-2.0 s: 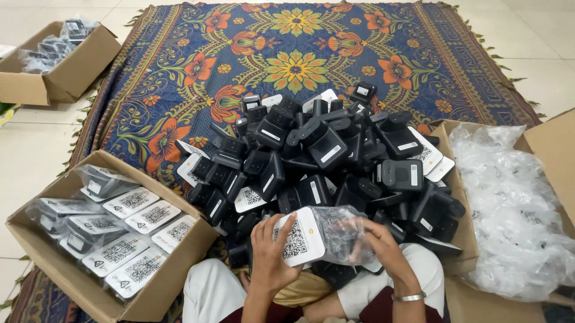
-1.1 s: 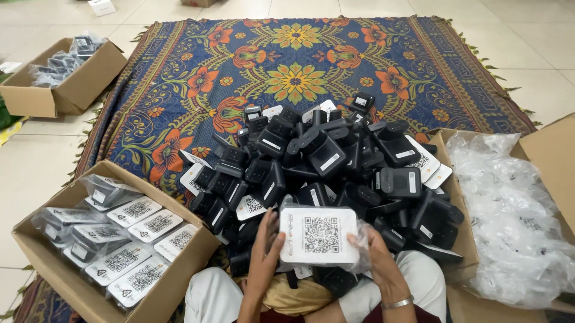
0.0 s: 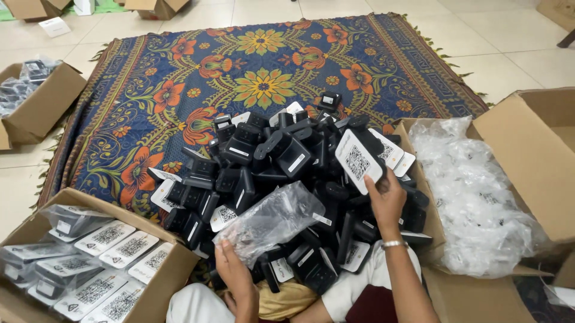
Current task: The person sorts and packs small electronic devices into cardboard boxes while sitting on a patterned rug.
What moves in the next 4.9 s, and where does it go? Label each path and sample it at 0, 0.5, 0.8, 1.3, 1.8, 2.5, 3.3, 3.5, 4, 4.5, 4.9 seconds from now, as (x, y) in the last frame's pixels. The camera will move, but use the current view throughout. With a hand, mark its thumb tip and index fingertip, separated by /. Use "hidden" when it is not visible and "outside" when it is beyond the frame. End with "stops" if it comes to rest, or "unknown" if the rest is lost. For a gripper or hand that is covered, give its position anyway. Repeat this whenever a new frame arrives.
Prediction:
black QR code device: (361, 158) (361, 137) (358, 145) stops
clear plastic bag: (270, 220) (274, 223) (283, 222) (312, 216) (428, 203) (426, 194) (422, 186) hidden hidden hidden hidden
left hand: (224, 242)/(231, 230) (226, 244)/(235, 234) (235, 236)/(242, 225) (289, 207)/(294, 202) (394, 228)/(405, 209) (424, 190)/(428, 175) (425, 196)/(421, 187) (422, 196)/(423, 189) (362, 186)/(368, 175) (208, 229)/(210, 216) (127, 273)/(117, 263)
right hand: (366, 178)/(374, 166) (355, 162)/(349, 141) (348, 168)/(358, 142) (336, 217)/(322, 185) (424, 198)/(427, 186) (416, 199)/(419, 185) (418, 197)/(420, 182) (425, 200)/(420, 186) (377, 192)/(371, 183) (232, 226)/(222, 224) (145, 284)/(139, 277)

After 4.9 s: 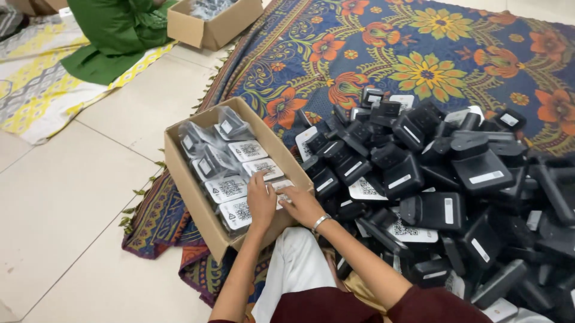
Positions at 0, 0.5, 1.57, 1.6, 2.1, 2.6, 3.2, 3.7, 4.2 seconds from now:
black QR code device: (214, 164) (211, 160) (324, 207) (330, 211) (411, 248) (391, 247) (404, 255) (432, 255) (350, 185)
clear plastic bag: (217, 162) (213, 159) (336, 202) (342, 207) (414, 249) (416, 246) (403, 255) (363, 231) (278, 189)
left hand: (270, 184)/(266, 172) (228, 161)/(215, 140) (304, 212)/(304, 197) (306, 212)/(310, 198) (367, 220)/(377, 219) (354, 214)/(370, 222) (352, 218)/(368, 232) (314, 209)/(326, 214) (249, 220)/(245, 213)
right hand: (282, 200)/(278, 192) (271, 202)/(267, 199) (337, 214)/(330, 207) (350, 217)/(344, 209) (452, 262)/(460, 232) (502, 260)/(509, 252) (427, 275)/(426, 250) (445, 262)/(445, 248) (367, 188)/(367, 186)

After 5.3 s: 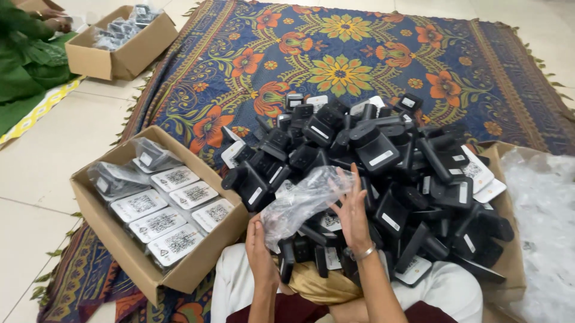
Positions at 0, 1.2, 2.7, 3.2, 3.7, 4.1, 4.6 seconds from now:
clear plastic bag: (304, 201) (546, 260) (523, 244) hidden hidden hidden hidden
left hand: (256, 223)/(267, 214) (544, 253)/(561, 231) (510, 219)/(514, 202) (402, 204)/(408, 189) (193, 218)/(187, 205) (172, 211)/(161, 202) (170, 162)/(144, 140)
right hand: (366, 189)/(352, 165) (536, 250)/(558, 236) (498, 249)/(505, 226) (436, 209)/(434, 200) (212, 234)/(206, 224) (198, 241)/(209, 235) (190, 239)/(215, 235)

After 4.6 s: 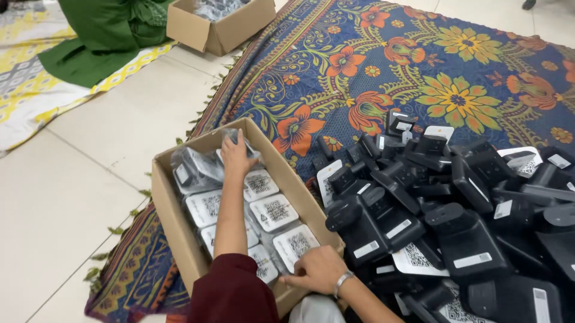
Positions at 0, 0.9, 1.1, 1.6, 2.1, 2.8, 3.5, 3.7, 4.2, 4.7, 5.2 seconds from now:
black QR code device: (238, 153) (271, 239) (312, 299) outside outside outside outside outside (367, 312) (345, 300) (345, 300)
clear plastic bag: (236, 149) (285, 230) (327, 286) outside outside outside (371, 313) (330, 289) (357, 296) outside outside
left hand: (257, 161)/(238, 129) (271, 250)/(237, 248) (277, 302)/(273, 278) (360, 298)/(369, 277) (396, 307)/(393, 293) (386, 302)/(399, 298) (297, 283)/(306, 277) (265, 309)/(264, 288) (299, 303)/(293, 289) (411, 312)/(411, 293) outside
right hand: (281, 278)/(305, 275) (274, 270)/(289, 267) (289, 261)/(292, 255) outside outside outside outside outside (366, 292)/(365, 297) outside/(493, 302) outside

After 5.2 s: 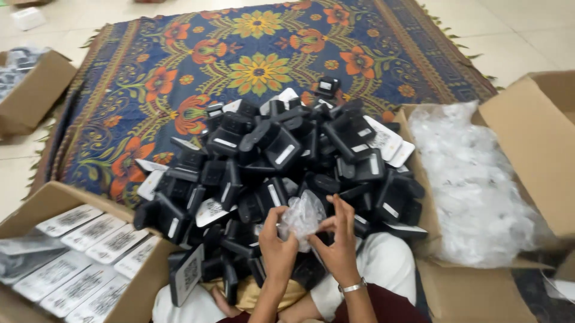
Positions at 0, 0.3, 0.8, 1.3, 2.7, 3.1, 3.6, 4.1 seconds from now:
clear plastic bag: (303, 218) (386, 217) (428, 202) (432, 188) hidden hidden hidden hidden
black QR code device: (138, 256) (138, 256) (138, 256) (138, 256) (138, 256) (167, 243) (101, 247) (204, 263)
clear plastic bag: (137, 257) (137, 257) (137, 257) (137, 257) (137, 257) (167, 245) (105, 248) (212, 247)
left hand: (293, 227)/(287, 211) (379, 227)/(372, 200) (422, 241)/(414, 206) (399, 236)/(387, 209) (129, 279)/(116, 268) (172, 260)/(162, 241) (130, 266)/(96, 248) (183, 285)/(200, 247)
right hand: (310, 232)/(330, 195) (394, 230)/(394, 219) (422, 190)/(419, 197) (425, 181)/(427, 197) (170, 282)/(145, 265) (179, 286)/(156, 262) (174, 288)/(155, 264) (272, 229)/(269, 218)

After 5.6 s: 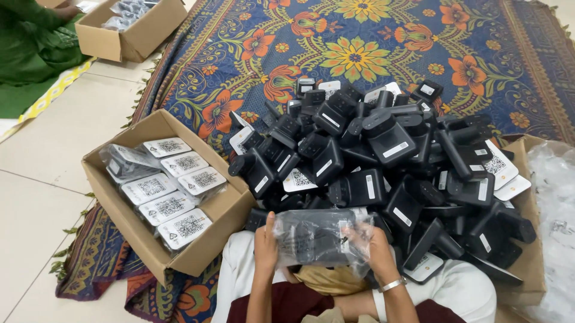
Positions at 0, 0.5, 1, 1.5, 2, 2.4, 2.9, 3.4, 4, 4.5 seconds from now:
black QR code device: (316, 238) (319, 209) (288, 202) (282, 200) (282, 200) (282, 200) (282, 200) (282, 200) (282, 200) hidden
clear plastic bag: (323, 239) (228, 199) (238, 199) (335, 207) (434, 222) outside (504, 255) (512, 249) hidden hidden
left hand: (271, 214)/(275, 239) (203, 228)/(201, 215) (217, 225)/(218, 213) (308, 217)/(316, 209) (416, 233)/(420, 218) (519, 292)/(533, 281) (508, 281)/(519, 271) (503, 276)/(512, 266) (415, 239)/(419, 227) (260, 213)/(259, 202)
right hand: (344, 232)/(343, 235) (337, 214)/(336, 217) (300, 216)/(306, 211) (375, 212)/(368, 178) (432, 224)/(442, 213) (563, 242)/outside (485, 245)/(479, 238) (494, 246)/(488, 240) (452, 225)/(430, 218) (266, 210)/(261, 208)

